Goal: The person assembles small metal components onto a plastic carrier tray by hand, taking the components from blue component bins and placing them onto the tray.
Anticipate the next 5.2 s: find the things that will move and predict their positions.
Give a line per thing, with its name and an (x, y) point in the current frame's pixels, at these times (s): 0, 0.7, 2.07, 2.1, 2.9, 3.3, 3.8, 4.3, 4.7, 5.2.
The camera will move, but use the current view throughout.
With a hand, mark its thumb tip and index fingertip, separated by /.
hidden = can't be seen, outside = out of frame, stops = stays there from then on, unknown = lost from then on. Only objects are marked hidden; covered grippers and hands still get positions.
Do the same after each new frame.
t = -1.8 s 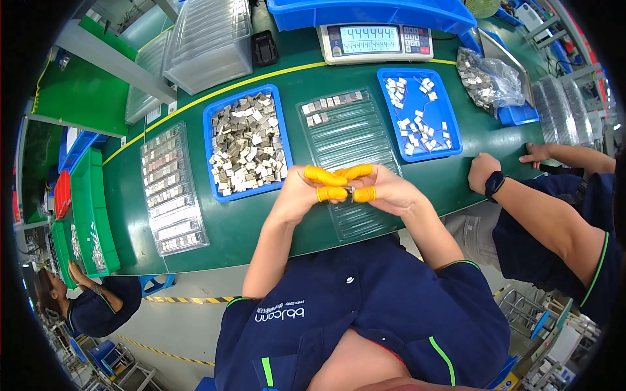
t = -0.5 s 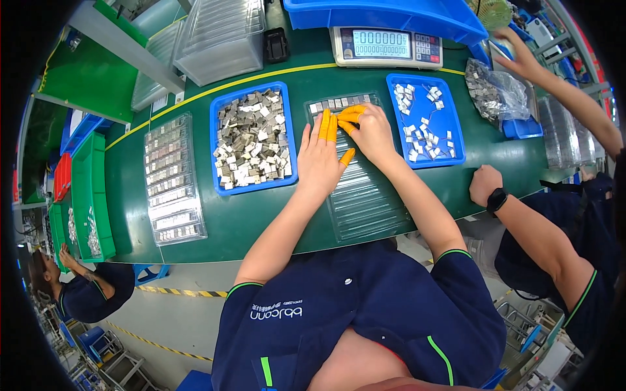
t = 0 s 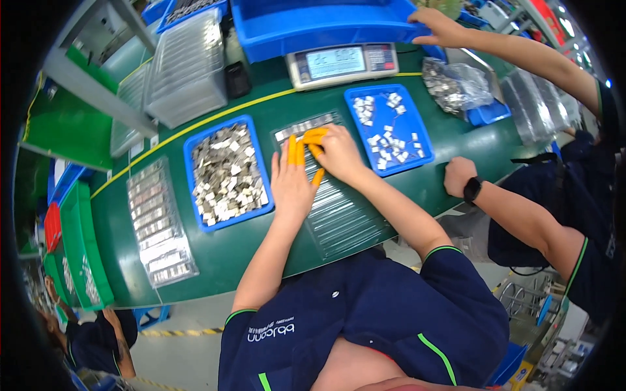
small silver metal shell: hidden hidden hidden hidden (257, 160) (298, 174) (319, 173) (322, 170) (320, 176) (339, 200)
small white connector insert: hidden hidden hidden hidden (384, 135) (339, 156) (326, 166) (328, 167) (329, 176) hidden
left hand: (320, 170)/(299, 142) (280, 162)/(272, 141) (229, 157)/(221, 151) (227, 156)/(219, 150) (251, 171)/(249, 159) (299, 179)/(296, 167) (322, 182)/(321, 172) (318, 179)/(321, 172) (319, 186)/(320, 178) (331, 203)/(336, 199)
right hand: (316, 146)/(311, 138) (377, 124)/(376, 114) (397, 142)/(398, 135) (398, 141)/(398, 134) (388, 139)/(387, 127) (350, 157)/(345, 147) (333, 168)/(329, 157) (336, 171)/(331, 160) (339, 180)/(335, 170) (340, 202)/(333, 189)

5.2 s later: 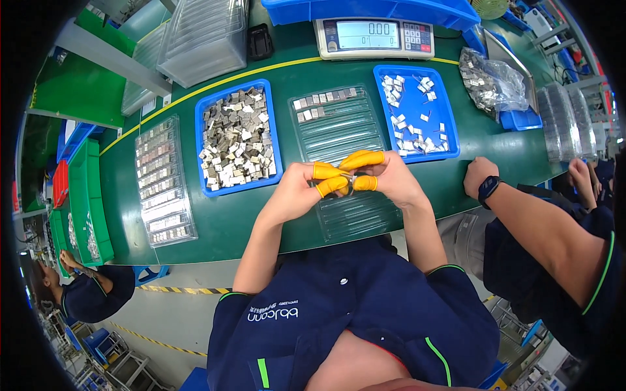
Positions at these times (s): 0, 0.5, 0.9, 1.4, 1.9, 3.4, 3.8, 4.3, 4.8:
small silver metal shell: (349, 182) (331, 154) (337, 107) (327, 111) stops
small silver metal shell: hidden hidden hidden hidden hidden (319, 157) (322, 147) (330, 156) (294, 151)
small white connector insert: hidden hidden hidden hidden hidden (329, 156) (353, 145) (346, 156) (321, 154)
left hand: (341, 183)/(347, 179) (331, 165)/(335, 157) (317, 182)/(317, 168) (276, 178)/(271, 170) (252, 138)/(248, 127) (314, 171)/(312, 155) (320, 159)/(315, 140) (328, 167)/(324, 146) (296, 161)/(290, 145)
right hand: (351, 183)/(345, 168) (341, 161)/(338, 150) (344, 110)/(347, 101) (340, 113)/(340, 106) (400, 126)/(409, 106) (339, 162)/(339, 148) (355, 153)/(356, 137) (351, 164)/(351, 151) (345, 155)/(345, 139)

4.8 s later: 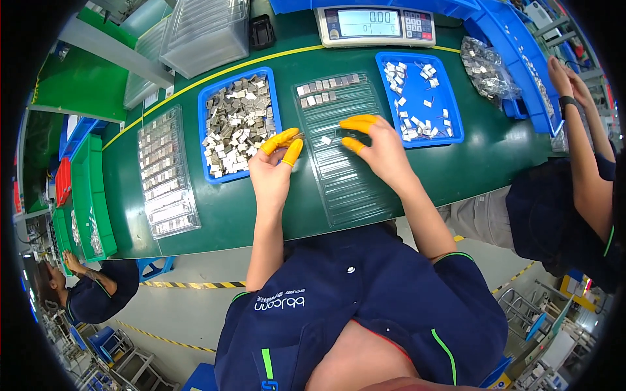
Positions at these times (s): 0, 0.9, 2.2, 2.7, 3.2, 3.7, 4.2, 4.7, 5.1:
small silver metal shell: (298, 136) (307, 145) (308, 143) (337, 135) (348, 149) (357, 159) (333, 146) (322, 147) (323, 146)
small white connector insert: (326, 140) (321, 142) (313, 140) (347, 131) (355, 148) hidden hidden hidden hidden
left hand: (300, 146)/(295, 131) (303, 156)/(298, 142) (307, 152)/(304, 139) (332, 144)/(330, 131) (337, 157)/(338, 143) (347, 166)/(349, 153) (324, 149)/(327, 145) (320, 153)/(321, 152) (320, 151)/(319, 152)
right hand: (350, 140)/(349, 125) (328, 155)/(328, 141) (326, 140)/(320, 131) (352, 131)/(352, 119) (354, 148)/(351, 135) (358, 164)/(355, 143) (347, 148)/(348, 139) (335, 162)/(333, 132) (336, 158)/(335, 135)

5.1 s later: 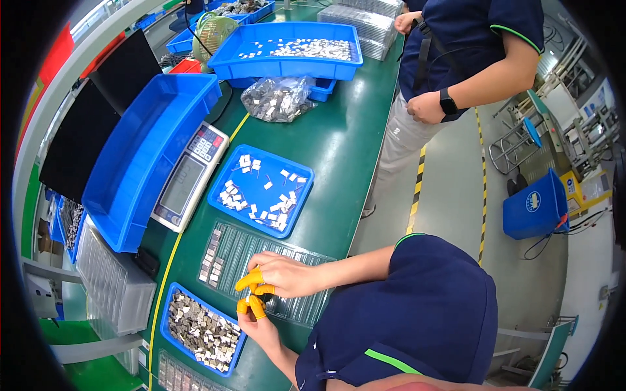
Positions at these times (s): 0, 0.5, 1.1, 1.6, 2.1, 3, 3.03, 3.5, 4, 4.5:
small silver metal shell: (248, 296) (251, 295) (247, 307) (243, 313) (232, 261) (218, 258) stops
left hand: (253, 298)/(254, 298) (257, 297)/(257, 298) (245, 310)/(253, 309) (242, 314)/(250, 313) (259, 298)/(266, 294) (255, 305)/(248, 302) (251, 307)/(243, 305) (220, 321)/(202, 329) (207, 327)/(201, 330) (214, 327)/(206, 329)
right hand: (262, 294)/(245, 285) (263, 289)/(248, 280) (258, 309)/(250, 304) (255, 317)/(246, 310) (242, 253)/(235, 250) (265, 214)/(255, 198) (267, 215)/(256, 198) (268, 182)/(261, 176) (263, 179)/(256, 171) (260, 183)/(256, 177)

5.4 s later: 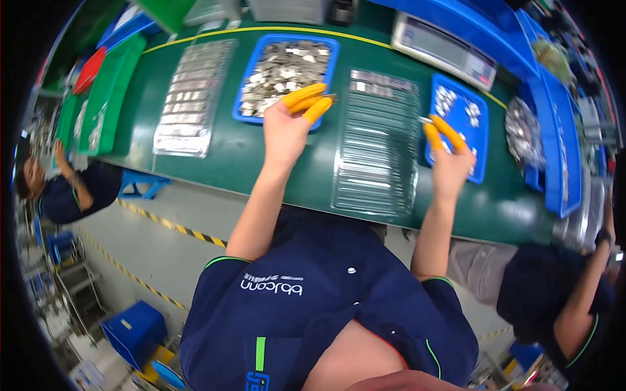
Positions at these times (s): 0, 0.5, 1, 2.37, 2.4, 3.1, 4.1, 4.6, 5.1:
small silver metal shell: (331, 97) (366, 129) (372, 142) (397, 97) stops
small white connector insert: (424, 120) (377, 132) (382, 144) hidden hidden hidden hidden hidden hidden
left hand: (327, 105)/(322, 88) (360, 135)/(360, 118) (367, 142)/(369, 130) (322, 149)/(331, 137) (333, 157)/(343, 145) (352, 213)/(358, 196) (353, 206)/(356, 195) stops
right hand: (429, 129)/(435, 119) (384, 142)/(388, 126) (383, 152)/(386, 137) (417, 103)/(424, 82) (433, 107)/(443, 71) unknown

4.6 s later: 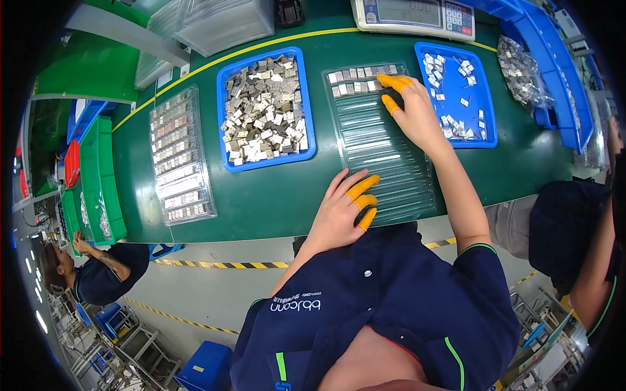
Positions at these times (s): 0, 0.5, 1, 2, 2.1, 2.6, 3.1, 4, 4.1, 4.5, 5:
small silver metal shell: hidden hidden hidden (304, 110) (322, 112) (374, 121) (361, 138) (361, 134) (380, 120) (394, 75) (387, 82)
small white connector insert: hidden hidden hidden (418, 107) (405, 119) (385, 119) (374, 145) hidden hidden hidden hidden
left hand: (372, 211)/(373, 202) (372, 208)/(372, 197) (275, 134)/(266, 122) (314, 119)/(302, 99) (324, 117)/(316, 102) (364, 129)/(363, 113) (356, 147)/(351, 128) (353, 151)/(351, 135) (350, 148)/(348, 133) (363, 125)/(347, 95) (395, 118)/(376, 85)
right hand: (392, 99)/(387, 80) (439, 97)/(441, 78) (437, 99)/(437, 80) (420, 116)/(424, 102) (407, 122)/(411, 105) (393, 126)/(395, 109) (378, 155)/(373, 134) (376, 138)/(371, 127) (388, 129)/(383, 118) (402, 84)/(402, 74) (396, 85)/(397, 77)

